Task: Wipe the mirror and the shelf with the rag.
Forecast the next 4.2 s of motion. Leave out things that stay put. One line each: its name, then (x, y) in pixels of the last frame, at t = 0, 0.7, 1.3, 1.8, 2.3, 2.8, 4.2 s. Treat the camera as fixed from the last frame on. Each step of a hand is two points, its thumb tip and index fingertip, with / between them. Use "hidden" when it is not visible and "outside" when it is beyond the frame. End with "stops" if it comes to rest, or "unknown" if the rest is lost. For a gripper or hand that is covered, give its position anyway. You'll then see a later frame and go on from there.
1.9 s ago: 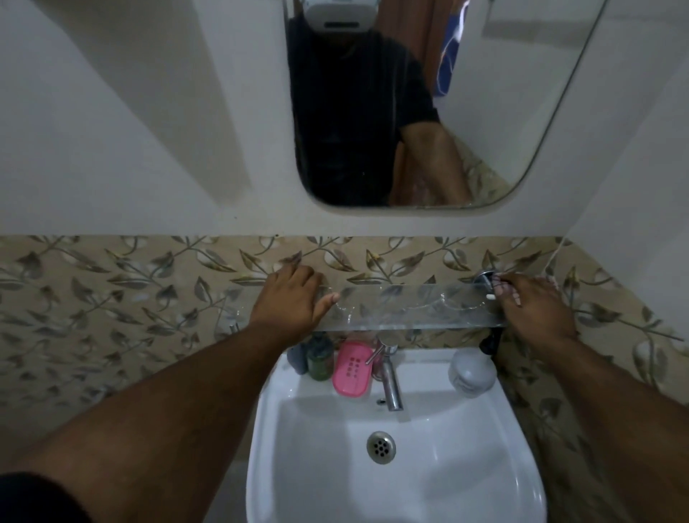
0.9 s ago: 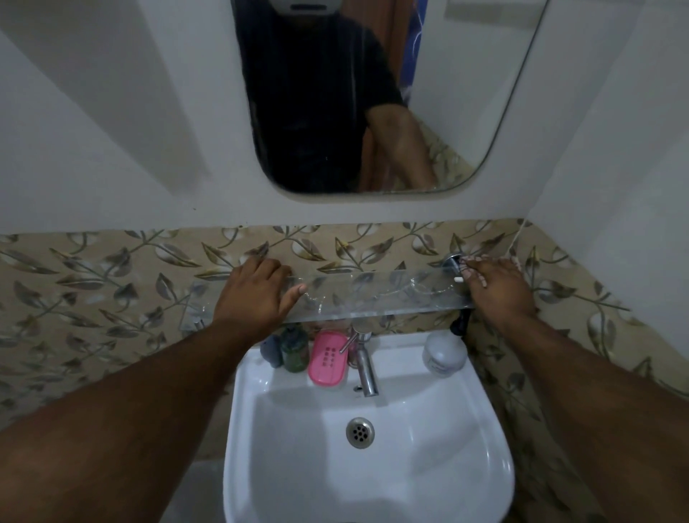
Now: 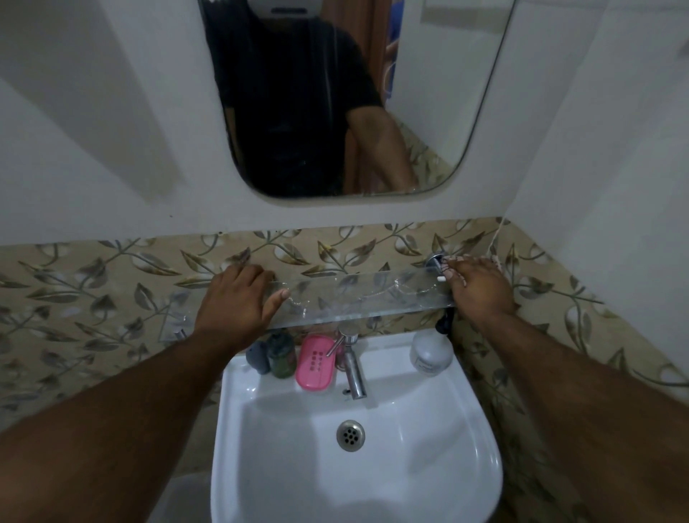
pink checkered rag: (467, 265) (477, 263) (452, 262) (300, 280) (222, 283) (206, 284) (469, 314)
left hand: (283, 289)/(266, 280) (283, 289)/(267, 279) (281, 288)/(266, 279) (248, 290)/(245, 281) (180, 298)/(177, 290) (153, 295)/(168, 297) (210, 290)/(207, 265)
right hand: (451, 272)/(452, 260) (437, 276)/(440, 272) (438, 277)/(443, 282) (282, 294)/(285, 299) (196, 304)/(206, 301) (171, 301)/(176, 303) (461, 335)/(477, 331)

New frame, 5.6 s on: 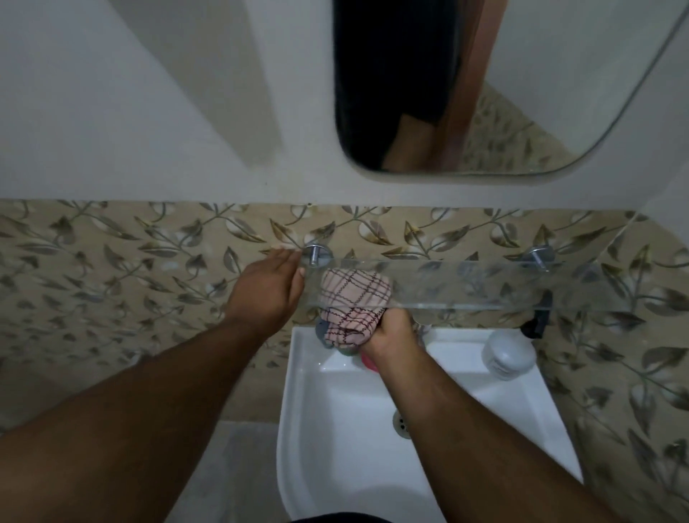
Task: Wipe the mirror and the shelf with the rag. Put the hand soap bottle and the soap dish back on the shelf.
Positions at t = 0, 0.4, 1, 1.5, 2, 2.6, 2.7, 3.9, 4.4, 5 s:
pink checkered rag: (353, 305) (285, 342) (372, 454) (447, 358) (432, 359) (429, 333) (439, 332) (448, 353) stops
green hand soap pump bottle: (349, 332) (349, 332) (349, 332) (349, 332) (349, 332) (349, 332) (349, 332) (333, 344) (330, 296) (329, 240)
small blue bottle: (323, 332) (323, 332) (323, 332) (323, 332) (323, 332) (323, 332) (323, 332) (312, 337) (300, 284) (299, 232)
left hand: (300, 269)/(293, 255) (298, 271)/(297, 256) (274, 289)/(274, 265) (273, 293)/(276, 266) (292, 282)/(289, 262) (290, 275)/(291, 255) (266, 272)/(262, 251) (313, 337)/(318, 330) (296, 288)/(301, 252) (306, 243)/(300, 207)
right hand: (368, 282)/(340, 277) (285, 282)/(259, 293) (376, 406)/(375, 418) (475, 321)/(470, 325) (434, 328)/(430, 325) (433, 337)/(432, 330) (432, 347)/(435, 338) (322, 364)/(333, 328) (312, 311)/(336, 261) (314, 260)/(341, 208)

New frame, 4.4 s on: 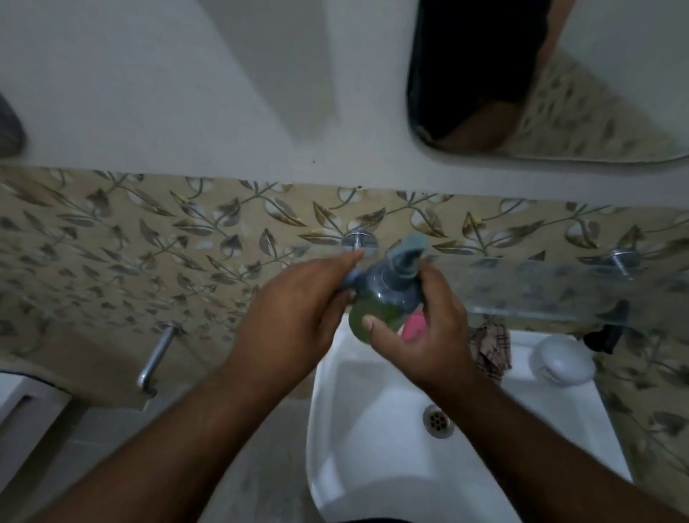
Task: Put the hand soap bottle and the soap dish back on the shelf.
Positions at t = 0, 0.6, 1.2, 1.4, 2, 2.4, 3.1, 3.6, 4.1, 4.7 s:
green hand soap pump bottle: (384, 297) (380, 230) stops
small blue bottle: (350, 280) (346, 218) (342, 234) stops
pink and white soap dish: (413, 326) (413, 326) (413, 326) (413, 326) (422, 331) (412, 338) (484, 310) (473, 253) (485, 262) (478, 288)
left hand: (347, 286)/(354, 245) (354, 232)/(350, 190) (382, 301)/(371, 283) (426, 354)/(425, 343) (441, 374)/(435, 323) (420, 383)/(422, 336) (499, 352)/(517, 289) (496, 291)/(486, 240) (482, 244)/(495, 203) (506, 276)/(475, 242)
right hand: (364, 313)/(391, 256) (362, 251)/(395, 193) (423, 309)/(445, 276) (439, 354)/(443, 342) (516, 290)/(528, 264) (515, 289)/(526, 260) (523, 289)/(524, 258) (529, 289)/(525, 255) (527, 289)/(526, 255) (522, 291)/(524, 263)

